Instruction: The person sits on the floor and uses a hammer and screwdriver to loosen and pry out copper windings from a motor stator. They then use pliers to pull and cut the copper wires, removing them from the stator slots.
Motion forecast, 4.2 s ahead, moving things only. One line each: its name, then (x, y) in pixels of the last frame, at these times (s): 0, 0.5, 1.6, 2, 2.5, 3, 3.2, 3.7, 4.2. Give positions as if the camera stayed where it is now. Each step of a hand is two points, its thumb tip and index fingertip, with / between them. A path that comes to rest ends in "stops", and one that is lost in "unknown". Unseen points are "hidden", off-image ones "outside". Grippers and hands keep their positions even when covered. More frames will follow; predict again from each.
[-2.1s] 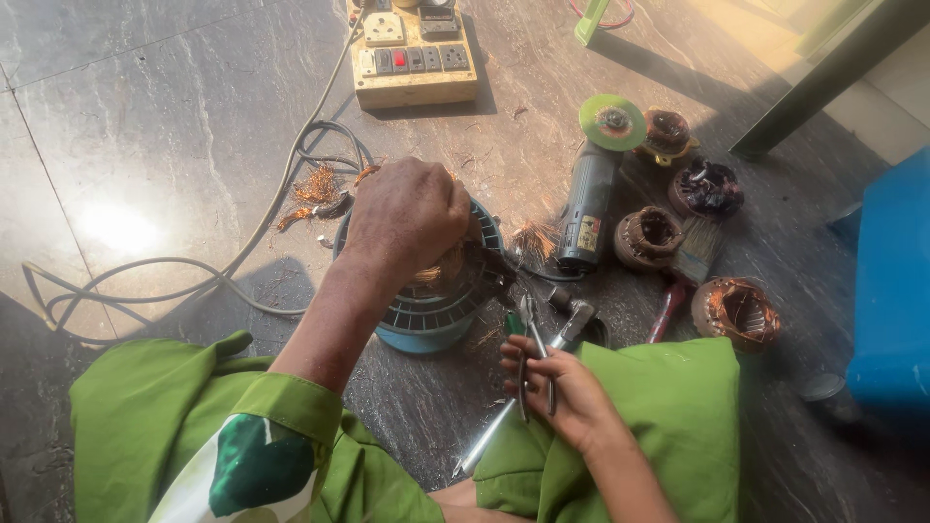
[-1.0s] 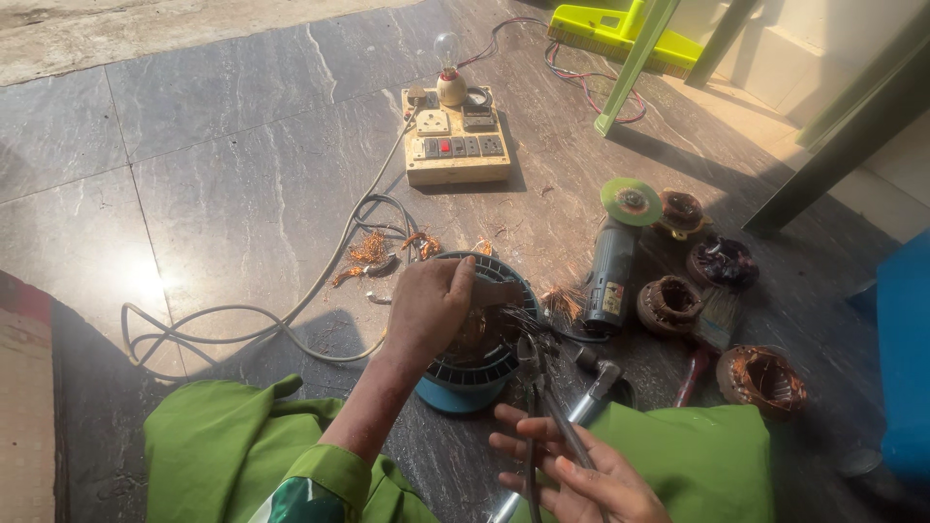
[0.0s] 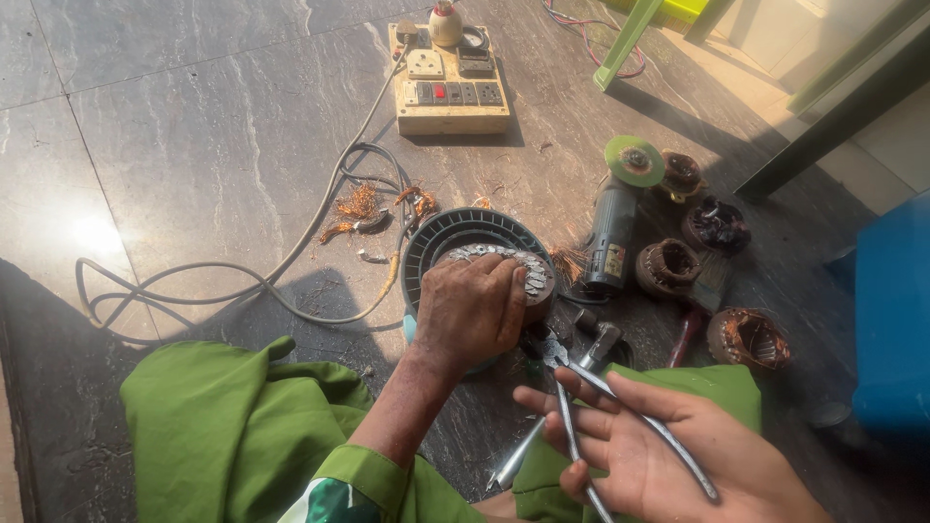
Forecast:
metal pliers: (570, 378) (559, 339) (571, 294) (583, 261) (629, 328) (618, 339) (618, 339) (600, 315) (587, 306)
motor stator with copper windings: (501, 288) (501, 288) (507, 286) (506, 281) (538, 391) (500, 289) (498, 291) (505, 293) (522, 282)
left hand: (522, 272)/(511, 290) (510, 224)/(496, 258) (502, 227)/(507, 254) (499, 224)/(512, 254) (586, 315)/(539, 358) (472, 200)/(488, 271) (486, 209)/(490, 280) (506, 218)/(494, 276) (545, 226)/(513, 281)
right hand: (607, 377)/(551, 379) (561, 384)/(571, 390) (628, 313)/(605, 291) (616, 269)/(604, 258) (681, 287)/(675, 283) (634, 387)/(624, 343) (635, 404)/(615, 350) (635, 367)/(617, 326) (577, 324)/(581, 325)

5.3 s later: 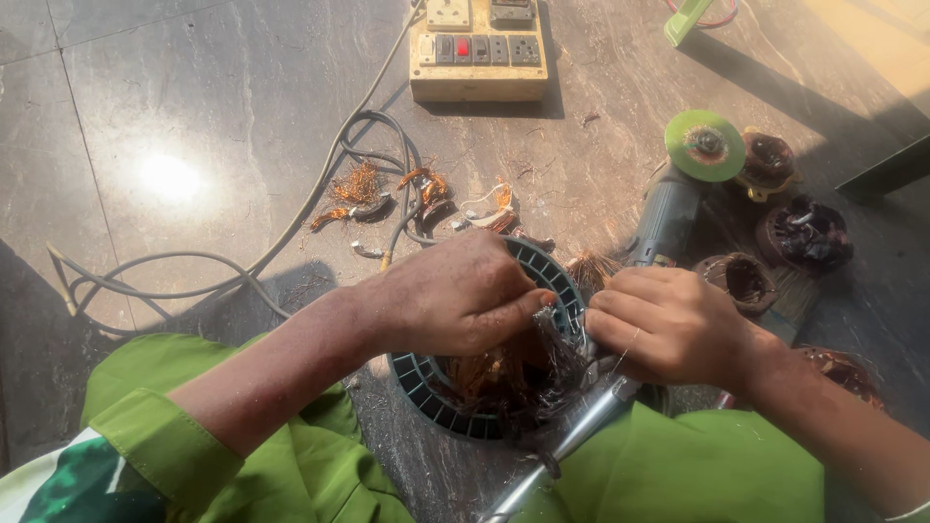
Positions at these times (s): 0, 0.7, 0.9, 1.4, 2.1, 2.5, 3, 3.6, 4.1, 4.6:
metal pliers: (593, 349) (704, 317) (684, 337) (646, 352) (601, 297) (615, 308) (571, 377) (523, 399) (514, 390) (536, 349)
motor stator with copper windings: (509, 356) (471, 309) (455, 288) (445, 294) (446, 291) (450, 294) (454, 293) (450, 295) (453, 303) (456, 300)
dark bundle of winding wire: (564, 349) (701, 274) (673, 276) (619, 291) (595, 273) (583, 263) stops
left hand: (555, 301)/(505, 330) (482, 228)/(452, 284) (461, 205)/(447, 247) (440, 204)/(428, 262) (431, 204)/(431, 256) (453, 219)/(440, 274) (463, 221)/(452, 259) (471, 220)/(452, 271) (489, 257)/(465, 265) (471, 219)/(446, 267)
right hand: (596, 335)/(592, 314) (665, 341)/(682, 339) (649, 343)/(669, 323) (631, 358)/(639, 345) (623, 319)/(589, 291) (620, 373)/(600, 340) (608, 441)/(576, 412) (570, 476)/(535, 444) (550, 409)/(526, 417) (555, 405)/(570, 379)

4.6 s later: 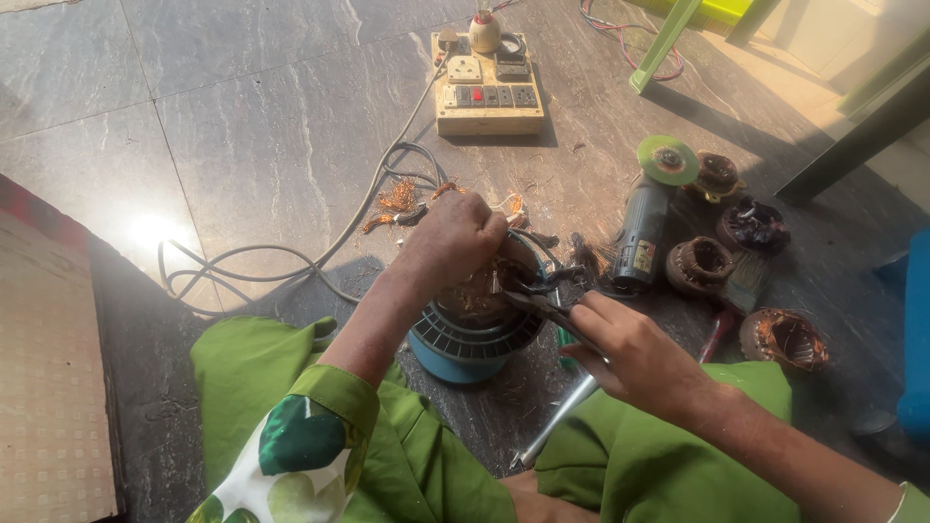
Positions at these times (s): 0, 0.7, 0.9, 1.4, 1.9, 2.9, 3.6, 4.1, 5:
metal pliers: (552, 309) (565, 325) (563, 313) (566, 303) (568, 382) (581, 280) (601, 293) (616, 324) (606, 277)
motor stator with copper windings: (487, 279) (490, 341) (490, 319) (490, 318) (503, 331) (515, 283) (527, 306) (543, 327) (537, 297)
left hand: (497, 215)/(478, 254) (517, 292)/(480, 326) (520, 263)/(515, 301) (519, 263)/(510, 300) (497, 328)/(476, 352) (532, 227)/(542, 258) (554, 268)/(514, 298) (571, 301)/(534, 322) (567, 265)/(523, 289)
right hand: (570, 352)/(581, 330) (600, 333)/(596, 319) (599, 305)/(598, 293) (582, 303)/(600, 290) (595, 399)/(589, 381) (575, 246)/(595, 252) (592, 262)/(595, 248) (592, 299)/(601, 287) (587, 263)/(592, 245)

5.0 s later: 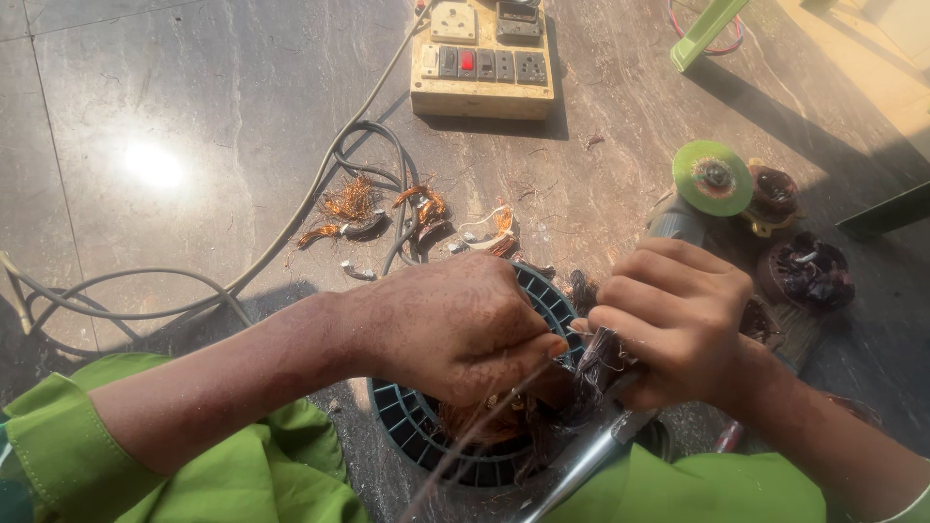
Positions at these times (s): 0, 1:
left hand: (557, 354)/(491, 375) (575, 447)/(521, 433)
right hand: (589, 344)/(599, 317) (571, 371)/(594, 357)

